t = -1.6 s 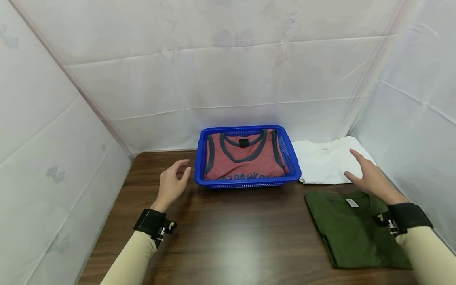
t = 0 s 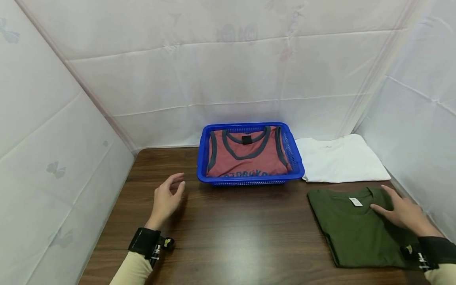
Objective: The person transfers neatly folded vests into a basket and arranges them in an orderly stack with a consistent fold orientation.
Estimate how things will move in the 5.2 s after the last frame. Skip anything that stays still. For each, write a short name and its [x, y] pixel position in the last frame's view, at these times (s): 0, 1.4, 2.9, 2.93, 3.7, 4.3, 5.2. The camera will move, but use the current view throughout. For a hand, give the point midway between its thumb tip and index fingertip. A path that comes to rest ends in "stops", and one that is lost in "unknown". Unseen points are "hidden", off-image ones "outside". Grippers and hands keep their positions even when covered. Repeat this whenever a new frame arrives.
folded olive green shirt: [363, 228] [325, 227] [270, 229] [270, 229] [263, 229] [260, 229] [258, 227]
left hand: [177, 179] [182, 187] [203, 200] [203, 200] [217, 201] [218, 203] [222, 206]
right hand: [375, 195] [337, 196] [284, 195] [284, 195] [277, 195] [275, 195] [275, 203]

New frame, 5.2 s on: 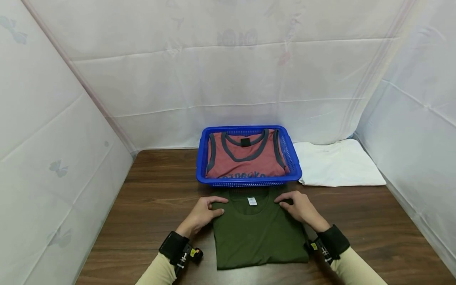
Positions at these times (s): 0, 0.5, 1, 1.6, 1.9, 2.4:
folded olive green shirt: [256, 227] [257, 228] [258, 231] [257, 221] [255, 205] [253, 182]
left hand: [221, 207] [219, 209] [216, 218] [213, 211] [209, 199] [209, 179]
right hand: [273, 204] [275, 205] [284, 212] [293, 208] [293, 197] [290, 182]

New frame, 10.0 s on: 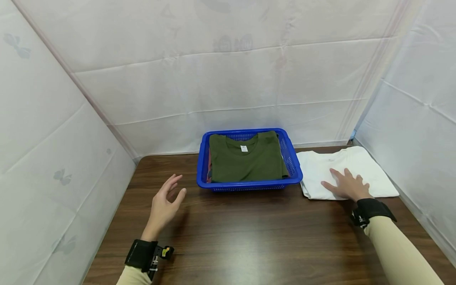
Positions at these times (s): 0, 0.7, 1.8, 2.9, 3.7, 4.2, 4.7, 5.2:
folded white shirt: [345, 174] [348, 185] [350, 208] [347, 214] [344, 219] [338, 224] [329, 228] [314, 232]
right hand: [323, 176] [326, 188] [331, 211] [357, 185] [354, 193] [352, 197] [346, 202] [335, 205]

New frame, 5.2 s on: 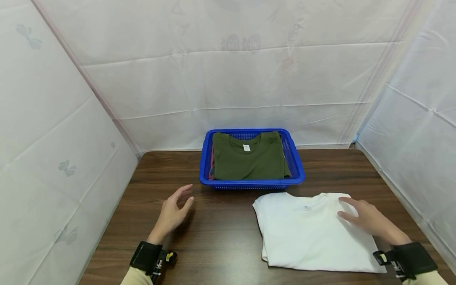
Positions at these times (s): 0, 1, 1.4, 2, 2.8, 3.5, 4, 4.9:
folded white shirt: [313, 233] [279, 234] [265, 233] [256, 234] [253, 233] stops
left hand: [187, 192] [195, 201] [198, 204] [204, 210] [203, 211] [200, 202] [203, 206] [202, 207]
right hand: [336, 207] [308, 210] [295, 209] [286, 209] [283, 208] [283, 205] [279, 207] [284, 211]

